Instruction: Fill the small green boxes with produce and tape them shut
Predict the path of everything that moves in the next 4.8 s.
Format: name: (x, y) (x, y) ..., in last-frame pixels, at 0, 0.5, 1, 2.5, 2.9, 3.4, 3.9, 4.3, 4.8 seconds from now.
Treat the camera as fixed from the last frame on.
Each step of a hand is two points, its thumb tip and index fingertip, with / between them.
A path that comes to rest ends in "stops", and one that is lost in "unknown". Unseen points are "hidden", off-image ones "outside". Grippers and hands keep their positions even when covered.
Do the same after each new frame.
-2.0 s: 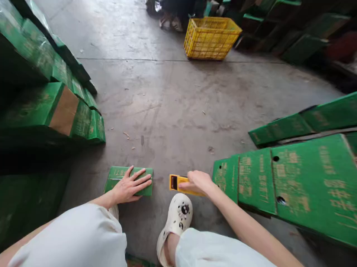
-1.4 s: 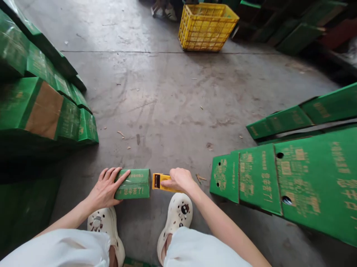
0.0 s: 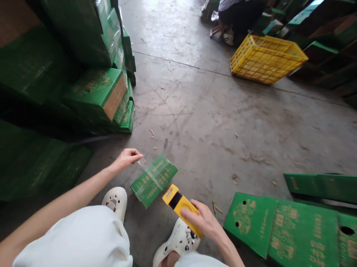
small green cardboard box: (154, 181) (154, 181) hidden (163, 175) (159, 176) (156, 173) (151, 164) (149, 164) (144, 155)
yellow tape dispenser: (181, 208) (184, 211) (177, 200) (180, 193) (193, 214) (183, 199) (172, 189) (165, 174) (150, 162)
right hand: (179, 206)/(187, 212) (185, 210)/(191, 217) (173, 198)/(182, 205) (176, 189)/(184, 197) (190, 206)/(197, 215) (179, 195)/(187, 204) (168, 185)/(175, 193) (160, 171)/(169, 179) (145, 160)/(155, 167)

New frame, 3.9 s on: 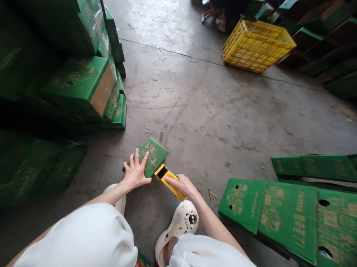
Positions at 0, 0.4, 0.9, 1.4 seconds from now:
small green cardboard box: (148, 159) (146, 159) (141, 151) (143, 155)
yellow tape dispenser: (170, 182) (163, 167) (147, 157) (177, 191)
left hand: (150, 178)/(148, 153) (140, 167)/(137, 147) (139, 169)/(129, 145) (139, 171)/(131, 145)
right hand: (166, 178)/(173, 185) (157, 166)/(167, 173) (141, 156)/(153, 162) (174, 186)/(181, 195)

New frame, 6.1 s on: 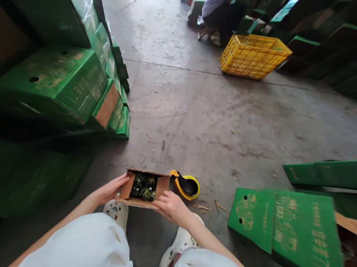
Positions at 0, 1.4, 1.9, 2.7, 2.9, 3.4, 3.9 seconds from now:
plastic-wrapped green produce: (144, 188) (138, 186) (136, 184) (136, 190) (136, 191) (144, 189) (151, 189)
right hand: (155, 208)/(154, 204) (143, 178)/(140, 175) (141, 180)/(143, 177) unknown

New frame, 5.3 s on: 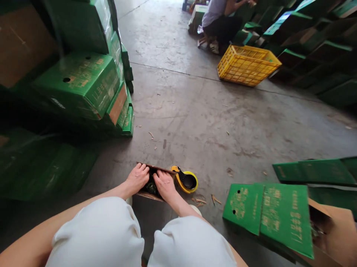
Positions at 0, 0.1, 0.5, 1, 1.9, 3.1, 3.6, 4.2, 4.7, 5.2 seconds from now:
small green cardboard box: (153, 183) (154, 182) (155, 183) (160, 188) (159, 185) (156, 184) (158, 184) (159, 180) (159, 180) (158, 177)
plastic-wrapped green produce: (151, 185) (151, 184) (153, 183) (163, 185) (156, 181) (155, 187) (158, 183) (159, 179) (159, 184) hidden
left hand: (146, 175)/(146, 176) (148, 173)/(147, 176) (150, 171)/(150, 175) (154, 172)/(154, 177) (143, 173)/(150, 170) (147, 174)/(145, 162) (146, 175)/(147, 163) (149, 160)/(147, 164) (149, 172)/(146, 163) (149, 172)/(148, 164)
right hand: (155, 176)/(154, 177) (157, 176)/(155, 176) (163, 179)/(162, 180) (180, 179)/(176, 175) (167, 173)/(162, 170) (158, 176)/(156, 175) (167, 184)/(174, 176) (176, 171)/(173, 167) (177, 185)/(172, 174) (161, 182)/(164, 164)

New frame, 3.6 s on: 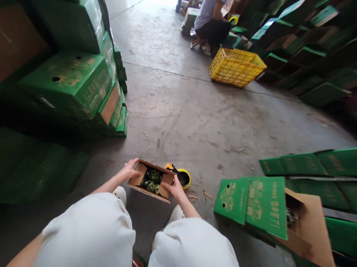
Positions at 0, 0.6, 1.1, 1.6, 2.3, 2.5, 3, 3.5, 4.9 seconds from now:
yellow tape dispenser: (180, 177) (180, 177) (180, 177) (180, 177) (180, 177) (180, 177) (177, 174) (178, 165) (128, 159)
small green cardboard box: (152, 181) (153, 177) (152, 177) (152, 175) (153, 174) (153, 175) (154, 172) (155, 172) (142, 172)
left hand: (140, 173)/(141, 162) (143, 158)/(141, 163) (142, 171)/(140, 162) (143, 170)/(142, 162) (149, 187)/(153, 167) (149, 186)/(154, 166) (146, 181)/(152, 166) (147, 181)/(152, 165) (143, 156)/(144, 159)
right hand: (160, 181)/(167, 174) (169, 168)/(167, 164) (170, 182)/(165, 172) (155, 180)/(157, 162) (154, 184)/(154, 163) (156, 190)/(155, 167) (181, 174)/(181, 170) (179, 170)/(183, 173) (155, 165)/(161, 168)

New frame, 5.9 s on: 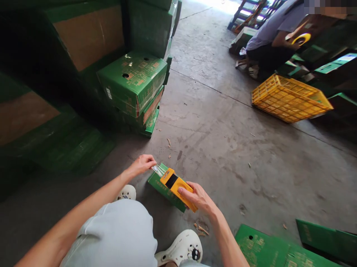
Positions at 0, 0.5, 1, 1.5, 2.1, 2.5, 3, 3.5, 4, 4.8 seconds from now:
yellow tape dispenser: (178, 189) (173, 186) (170, 185) (170, 184) (171, 185) (174, 188) (196, 205) (194, 205) (221, 234) (225, 237)
small green cardboard box: (166, 188) (166, 188) (166, 188) (166, 188) (169, 187) (172, 189) (171, 188) (175, 190) (180, 193) (184, 196)
left hand: (155, 163)/(153, 167) (147, 160)/(144, 163) (153, 168)/(152, 173) (151, 171)/(152, 160) (153, 178)/(158, 163) (156, 195)/(165, 169) (157, 194)/(165, 169) (162, 203)/(179, 178) (166, 202)/(182, 181) (165, 203)/(182, 197)
right hand: (178, 187)/(180, 192) (171, 185)/(179, 192) (169, 182)/(177, 190) (170, 182)/(176, 190) (169, 182)/(176, 191) (170, 188)/(177, 194) (190, 200)/(201, 208) (188, 201)/(196, 209) (213, 231)/(220, 235) (216, 232)/(221, 236)

